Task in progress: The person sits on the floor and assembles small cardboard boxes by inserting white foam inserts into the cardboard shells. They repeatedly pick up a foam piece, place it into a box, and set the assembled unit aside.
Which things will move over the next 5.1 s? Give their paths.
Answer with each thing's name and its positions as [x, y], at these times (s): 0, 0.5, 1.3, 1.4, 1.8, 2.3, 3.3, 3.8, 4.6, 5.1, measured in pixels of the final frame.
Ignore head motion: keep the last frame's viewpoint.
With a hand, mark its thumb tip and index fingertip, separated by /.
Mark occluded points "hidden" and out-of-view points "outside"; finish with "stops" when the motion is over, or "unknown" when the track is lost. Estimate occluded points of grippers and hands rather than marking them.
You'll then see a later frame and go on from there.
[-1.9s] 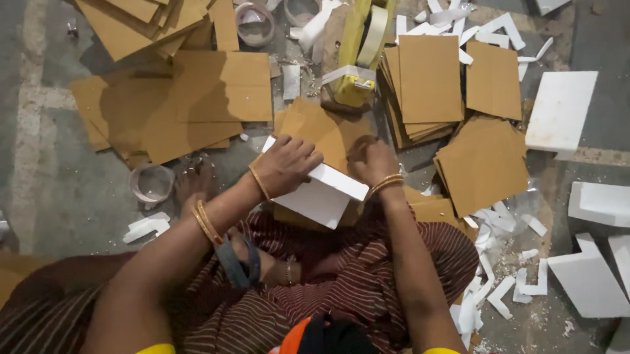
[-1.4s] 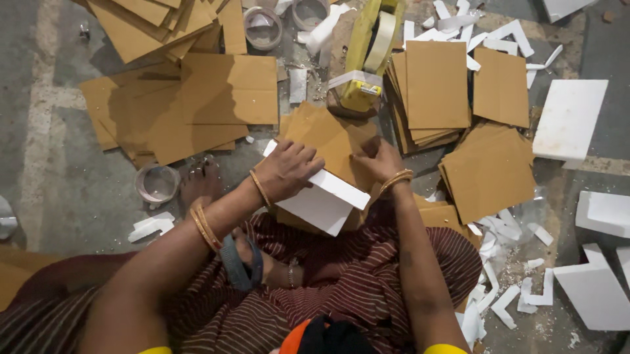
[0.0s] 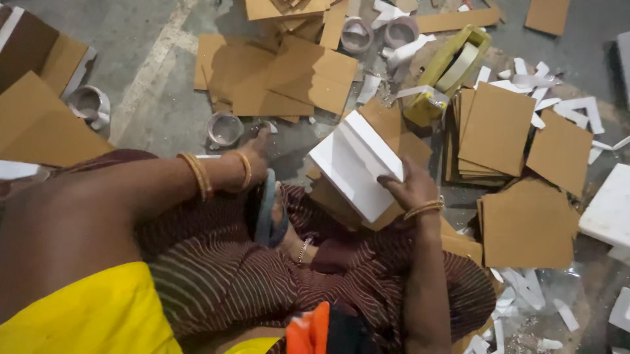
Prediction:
white L-shaped foam piece: [356, 165] [360, 166] [360, 164] [361, 167] [362, 168] [359, 174] [376, 195] [391, 181] [400, 176] [394, 182]
creased brown cardboard sheet: [497, 128] [497, 128] [497, 128] [497, 128] [497, 128] [497, 128] [497, 128] [497, 128] [515, 119] [569, 96]
left hand: [253, 151]/[256, 139] [247, 114]/[245, 113] [255, 163]/[254, 148] [251, 167]/[252, 153] [228, 152]/[234, 143] [301, 126]/[300, 110] [364, 183]/[377, 164] [378, 170]/[387, 151] [385, 158]/[398, 150] [382, 170]/[395, 153]
right hand: [380, 179]/[397, 161] [381, 185]/[399, 162] [383, 184]/[399, 163] [383, 186]/[399, 164] [384, 187]/[401, 165] [388, 200]/[399, 172] [421, 195]/[438, 181] [493, 176]/[511, 175] [502, 149]/[538, 146] [567, 157]/[582, 144]

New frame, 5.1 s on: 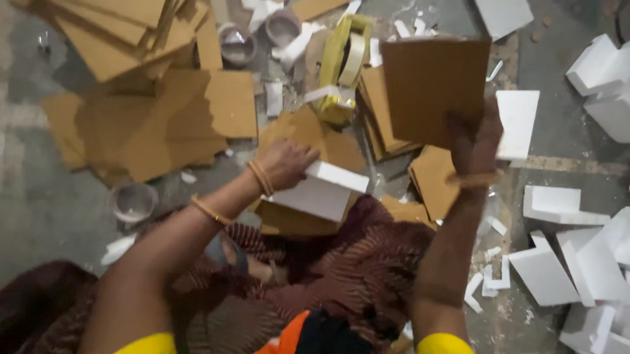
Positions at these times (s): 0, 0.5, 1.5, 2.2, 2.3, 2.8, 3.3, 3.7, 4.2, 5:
white L-shaped foam piece: [320, 187] [324, 181] [322, 168] [315, 166] [314, 166] [314, 164] [318, 164] [317, 159] [317, 158] [320, 178]
creased brown cardboard sheet: [435, 90] [284, 224] [305, 201] [304, 201] [304, 200] [302, 199] [306, 196] [316, 192] [314, 191] [313, 207]
left hand: [305, 180]/[310, 159] [315, 187]/[310, 164] [293, 173]/[303, 154] [292, 176]/[273, 132] [290, 177]/[275, 144] [288, 176]/[276, 148] [288, 161]/[293, 155] [289, 161]/[297, 151] [286, 158]/[294, 149] [293, 171]/[302, 159]
right hand: [451, 120]/[459, 104] [327, 204]/[319, 195] [339, 179]/[352, 159] [333, 180]/[358, 153] [332, 178]/[358, 153] [337, 183]/[354, 156] [341, 178]/[354, 163] [343, 220]/[355, 180] [347, 221]/[356, 179] [369, 162]/[373, 148]

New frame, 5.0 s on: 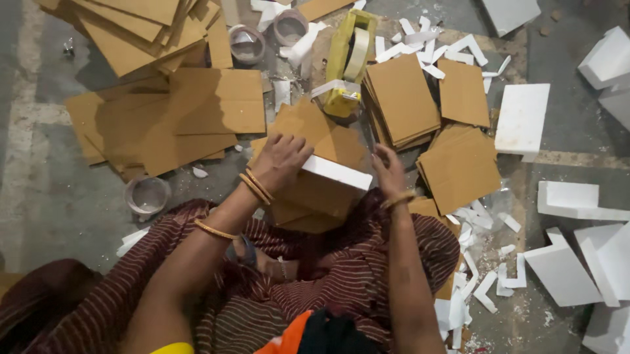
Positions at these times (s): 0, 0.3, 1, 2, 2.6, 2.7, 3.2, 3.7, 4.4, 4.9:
white L-shaped foam piece: [325, 171] [331, 176] [329, 171] [319, 148] [319, 149] [319, 147] [324, 145] [317, 146] [316, 151] [320, 158]
creased brown cardboard sheet: [317, 195] [321, 199] [321, 197] [317, 181] [315, 178] [316, 177] [318, 177] [313, 177] [314, 180] [315, 186]
left hand: [298, 164]/[307, 152] [302, 167]/[312, 156] [301, 168]/[311, 152] [306, 152]/[313, 135] [309, 149]/[313, 139] [309, 148]/[314, 137] [306, 147]/[310, 138] [303, 152]/[310, 138] [303, 156]/[309, 141] [306, 158]/[313, 145]
right hand: [373, 158]/[377, 145] [341, 153]/[345, 143] [347, 150]/[358, 130] [345, 160]/[349, 145] [365, 100]/[364, 106] [359, 134]/[359, 132] [351, 168]/[354, 168] [370, 132]/[368, 126] [348, 140]/[345, 139] [356, 141]/[359, 133]

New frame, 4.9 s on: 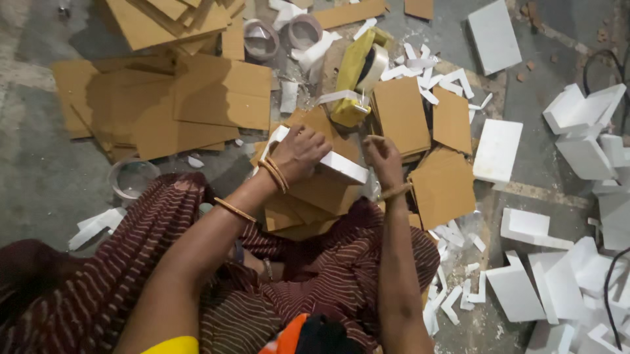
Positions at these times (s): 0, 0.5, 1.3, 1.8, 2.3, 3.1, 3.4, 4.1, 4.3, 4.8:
white L-shaped foam piece: [330, 161] [352, 164] [369, 156] [370, 155] [361, 154] [350, 162] [358, 162] [318, 139] stops
creased brown cardboard sheet: [320, 189] [338, 189] [339, 182] [347, 184] [347, 187] [343, 191] [348, 194] [321, 168] stops
left hand: [314, 159]/[325, 147] [315, 150]/[332, 137] [336, 154]/[343, 133] [335, 157]/[341, 136] [325, 151]/[335, 135] [316, 161]/[326, 147] [333, 176]/[332, 138] [316, 143]/[326, 124] [319, 141]/[326, 122] [320, 142]/[325, 130]
right hand: [362, 149]/[364, 141] [390, 175]/[391, 153] [337, 168]/[336, 163] [370, 164]/[369, 162] [352, 123]/[350, 130] [353, 141]/[366, 134] [370, 181]/[379, 157] [375, 169]/[377, 158] [381, 118]/[375, 119] [350, 164]/[347, 162]

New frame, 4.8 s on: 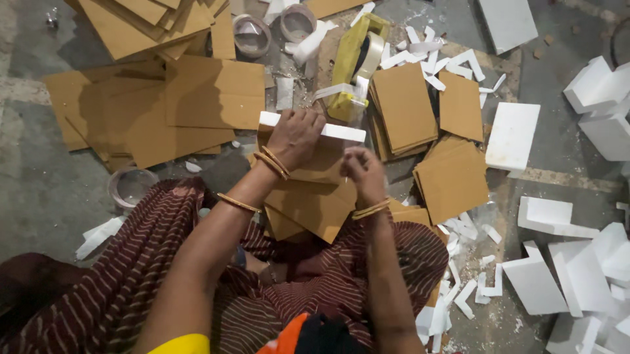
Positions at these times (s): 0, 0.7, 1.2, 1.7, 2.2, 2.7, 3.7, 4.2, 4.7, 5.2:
white L-shaped foam piece: [315, 128] [317, 130] [321, 138] [324, 143] [349, 149] [350, 141] [353, 142] [352, 143] [349, 138] [344, 151]
creased brown cardboard sheet: [315, 162] [318, 164] [315, 168] [318, 177] [338, 174] [333, 169] [343, 173] [342, 174] [337, 171] [341, 181]
left hand: [315, 132]/[319, 119] [312, 135]/[320, 121] [319, 140]/[322, 132] [320, 150]/[329, 139] [308, 147]/[317, 132] [315, 143]/[324, 126] [320, 145]/[332, 124] [309, 138]/[325, 123] [310, 137]/[324, 119] [318, 153]/[327, 136]
right hand: [348, 153]/[345, 151] [370, 133]/[367, 125] [347, 135]/[341, 131] [354, 161]/[359, 145] [397, 145]/[393, 120] [352, 144]/[351, 137] [353, 115]/[352, 119] [343, 119]/[344, 123] [342, 119]/[345, 120] [354, 145]/[356, 138]

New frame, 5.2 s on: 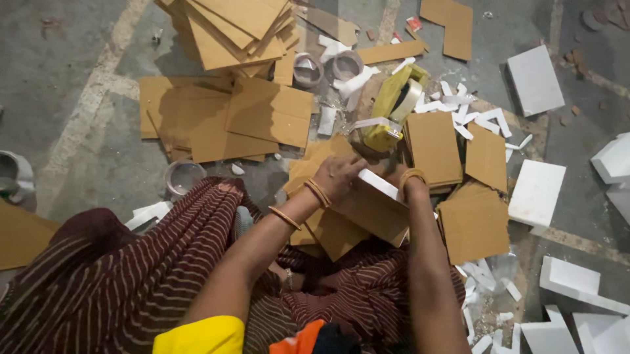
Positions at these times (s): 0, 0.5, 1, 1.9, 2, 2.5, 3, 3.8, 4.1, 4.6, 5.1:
white L-shaped foam piece: [376, 184] [380, 179] [376, 182] [352, 196] [350, 197] [349, 197] [197, 134] hidden hidden hidden hidden
brown cardboard backing sheet: hidden hidden hidden [361, 179] [360, 182] [360, 180] [134, 206] hidden hidden hidden hidden
left hand: [354, 179]/[365, 165] [352, 174]/[366, 156] [388, 179]/[389, 174] [344, 170]/[341, 146] [345, 179]/[337, 142] [334, 148]/[326, 148] [329, 172]/[322, 166] [327, 197]/[343, 171] [319, 196]/[345, 170] [445, 255]/[462, 245] [455, 284]/[462, 280]
right hand: [385, 181]/[388, 176] [399, 199]/[403, 176] [403, 204]/[404, 179] [385, 215]/[386, 199] [380, 211]/[379, 197] [386, 218]/[384, 198] [316, 203]/[321, 182] [483, 312]/[490, 316] [492, 351]/outside [512, 307]/[550, 324] [509, 320]/[531, 320]

